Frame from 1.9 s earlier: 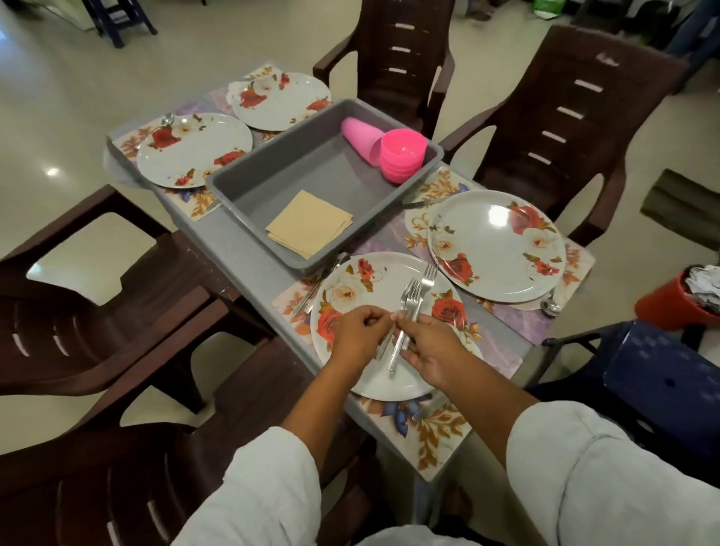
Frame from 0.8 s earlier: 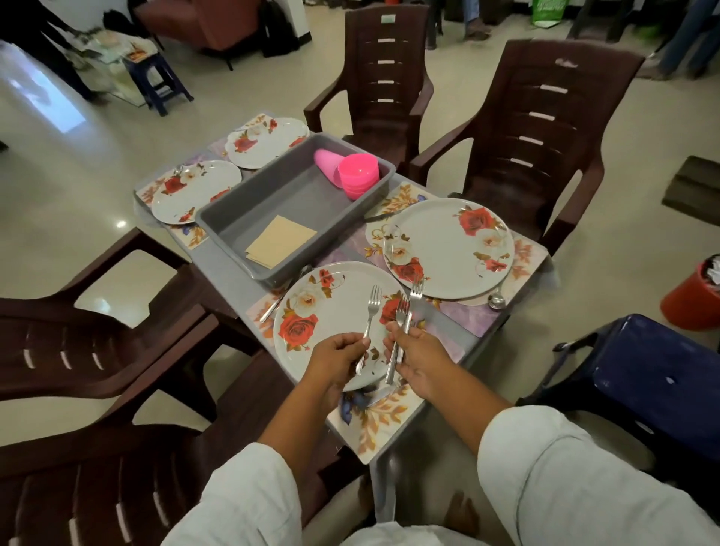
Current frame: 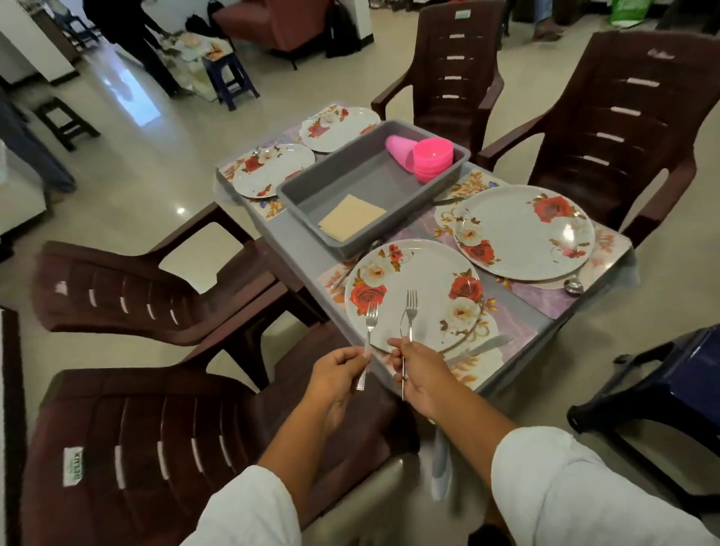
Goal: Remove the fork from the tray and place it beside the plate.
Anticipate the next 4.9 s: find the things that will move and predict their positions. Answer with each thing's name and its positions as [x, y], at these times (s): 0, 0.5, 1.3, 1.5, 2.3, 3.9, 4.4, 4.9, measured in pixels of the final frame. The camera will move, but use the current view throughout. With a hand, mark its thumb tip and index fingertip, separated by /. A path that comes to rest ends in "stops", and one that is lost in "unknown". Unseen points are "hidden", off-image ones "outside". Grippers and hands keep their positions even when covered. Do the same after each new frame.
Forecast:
steel fork: [367, 343] [260, 395] [88, 392] [45, 367] [92, 239] [206, 154] [239, 157] [239, 158]
steel fork: [403, 351] [279, 404] [107, 391] [58, 368] [111, 239] [177, 171] [204, 154] [203, 156]
steel fork: [408, 338] [284, 393] [113, 392] [63, 366] [114, 238] [176, 173] [202, 156] [203, 157]
left hand: [370, 357]/[370, 357] [260, 410]/[259, 408] [82, 409]/[87, 406] [34, 382]/[43, 379] [85, 246]/[87, 246] [202, 161]/[202, 159] [233, 162]/[235, 162] [231, 163]/[237, 165]
right hand: [403, 342]/[387, 345] [274, 400]/[270, 393] [97, 398]/[104, 394] [52, 368]/[54, 368] [106, 238]/[110, 238] [174, 172]/[176, 171] [201, 154]/[203, 155] [202, 155]/[204, 156]

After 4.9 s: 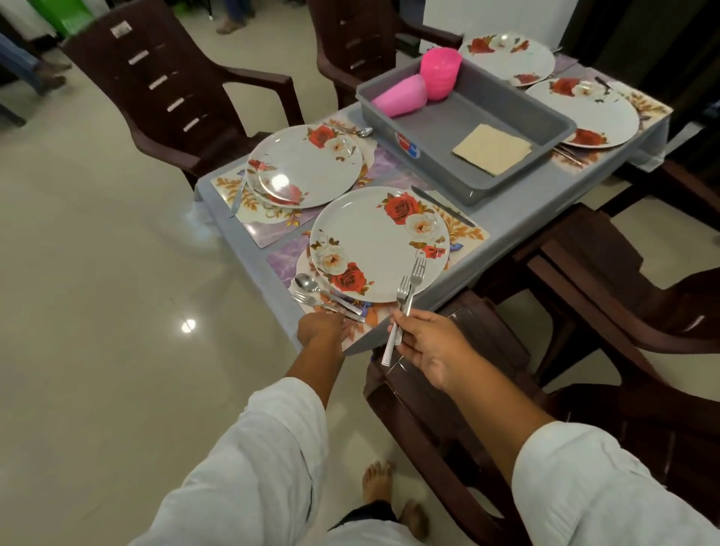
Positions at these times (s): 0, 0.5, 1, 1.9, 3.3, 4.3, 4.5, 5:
steel fork: [401, 307] [364, 322] [265, 269] [281, 156] [346, 124] stops
steel fork: [405, 306] [379, 311] [288, 260] [312, 189] [318, 159] [299, 228] [284, 255] [263, 221]
left hand: [341, 318]/[340, 314] [345, 347]/[345, 347] [242, 295]/[250, 289] [254, 176]/[261, 174] [332, 124]/[333, 122] [298, 202]/[293, 208] [272, 233]/[266, 240] [240, 217]/[236, 225]
right hand: [393, 315]/[390, 314] [357, 322]/[355, 318] [265, 270]/[265, 266] [294, 191]/[291, 191] [308, 155]/[312, 158] [288, 224]/[290, 227] [271, 254]/[279, 255] [247, 226]/[252, 226]

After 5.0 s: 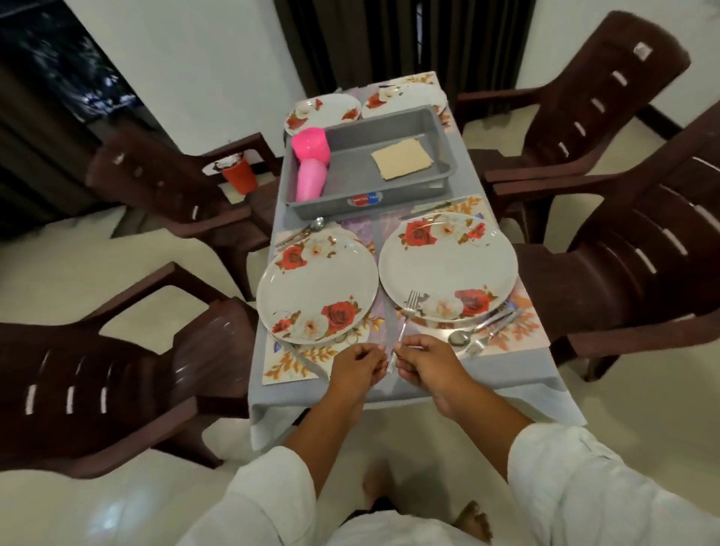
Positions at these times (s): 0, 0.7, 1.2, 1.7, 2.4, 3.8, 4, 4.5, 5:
steel fork: [403, 329] [274, 356] [102, 382] [20, 352] outside [47, 157] [65, 133] [135, 99] [188, 77]
left hand: [380, 351]/[386, 359] [254, 392]/[260, 386] [85, 420]/[89, 416] [1, 372]/[0, 369] outside [26, 164]/[28, 164] [43, 137]/[44, 138] [116, 100]/[119, 99] [173, 79]/[176, 81]
right hand: [397, 348]/[395, 345] [264, 382]/[264, 385] [93, 396]/[94, 398] [18, 349]/[23, 348] outside [31, 148]/[36, 151] [51, 125]/[57, 129] [126, 92]/[131, 95] [180, 76]/[185, 80]

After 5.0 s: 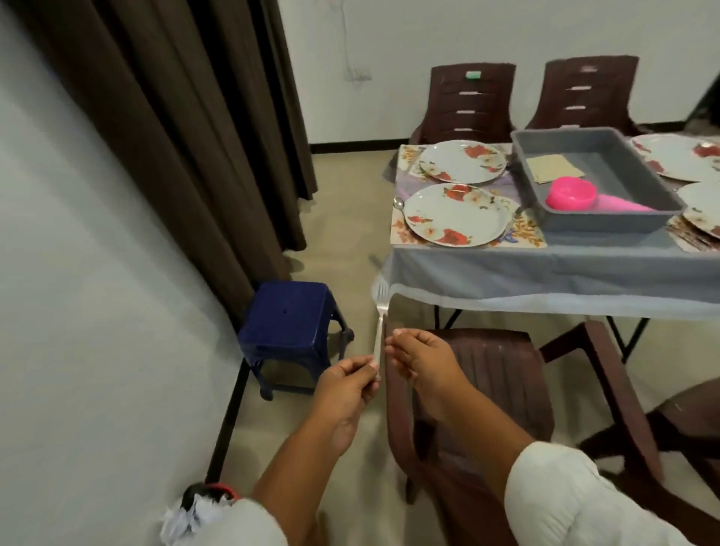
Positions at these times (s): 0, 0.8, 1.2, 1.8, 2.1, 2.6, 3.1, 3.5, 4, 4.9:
steel fork: [379, 329] [376, 255] [388, 228] [398, 223] stops
left hand: [377, 365]/[378, 360] [373, 273]/[372, 272] [392, 242]/[390, 240] [397, 233]/[401, 228] [407, 232]/[404, 228] [410, 230]/[408, 232] [420, 233]/[425, 237] [458, 245]/[457, 252] [515, 330]/[511, 333] [636, 398]/[616, 397]
right hand: [395, 333]/[391, 335] [398, 265]/[396, 266] [413, 246]/[409, 249] [427, 225]/[424, 229] [434, 221]/[431, 223] [444, 221]/[440, 224] [455, 227]/[453, 228] [485, 242]/[487, 249] [539, 332]/[551, 338] [645, 404]/[659, 402]

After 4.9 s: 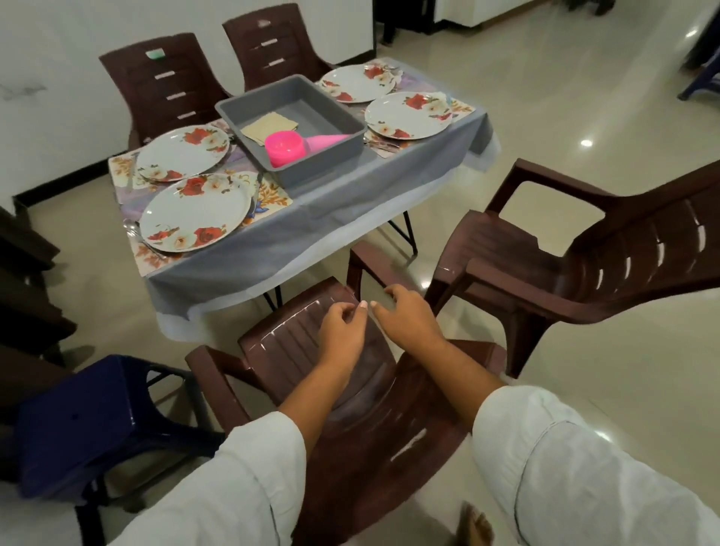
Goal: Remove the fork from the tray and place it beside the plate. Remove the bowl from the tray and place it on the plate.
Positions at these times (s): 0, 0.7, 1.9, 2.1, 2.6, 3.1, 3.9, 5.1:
pink plastic bowl: [285, 144] [285, 144] [285, 144] [285, 144] [285, 144] [285, 144] [285, 144] [280, 124]
stack of pink bowls: [286, 155] [286, 155] [286, 155] [286, 155] [286, 155] [286, 155] [286, 155] [284, 135]
left hand: [362, 300]/[359, 305] [407, 267]/[391, 274] [367, 256]/[327, 262] [361, 262]/[323, 269] [339, 240]/[302, 241] [322, 205]/[284, 204] [297, 147]/[270, 142] [281, 114]/[263, 121]
right hand: [372, 300]/[386, 289] [423, 270]/[428, 258] [356, 257]/[340, 233] [347, 261]/[330, 236] [327, 230]/[317, 204] [315, 192]/[309, 165] [291, 143]/[284, 122] [288, 131]/[287, 137]

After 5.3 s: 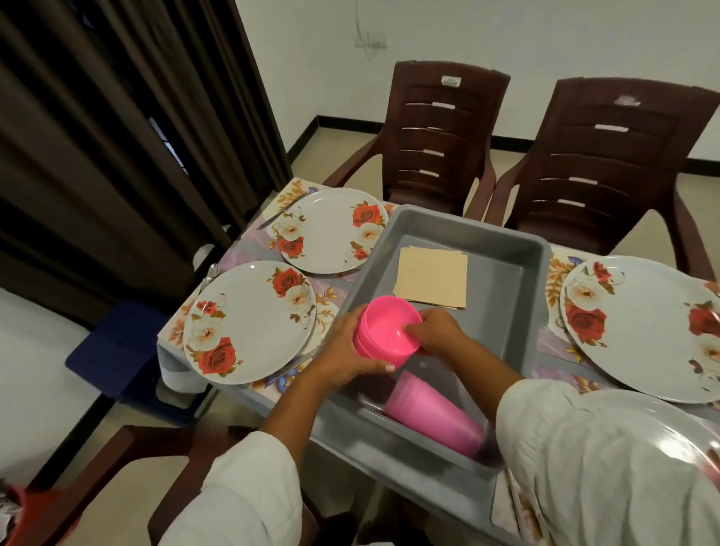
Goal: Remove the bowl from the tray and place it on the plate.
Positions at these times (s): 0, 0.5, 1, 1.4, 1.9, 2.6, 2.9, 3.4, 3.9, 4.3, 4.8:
pink plastic bowl: [391, 326] [404, 303] [347, 255] [268, 248] [271, 259] [288, 299] stops
stack of pink bowls: [381, 338] [391, 311] [335, 264] [267, 259] [235, 267] [228, 266] [230, 267] [238, 264] [303, 246] [382, 271] [537, 344]
left hand: [397, 369]/[369, 306] [413, 344]/[380, 279] [333, 267]/[327, 239] [241, 242]/[264, 236] [215, 257]/[241, 254] [203, 256]/[221, 257] [206, 256]/[226, 257] [216, 252]/[237, 253] [266, 228]/[305, 230] [349, 252]/[381, 250] [529, 331]/[523, 320]
right hand: [408, 331]/[408, 328] [419, 308]/[420, 302] [365, 261]/[368, 254] [297, 252]/[299, 248] [292, 258]/[294, 263] [313, 307]/[323, 304] [308, 311]/[322, 304] [309, 269]/[321, 278] [324, 232]/[333, 230] [412, 257]/[419, 255] [585, 328]/[585, 326]

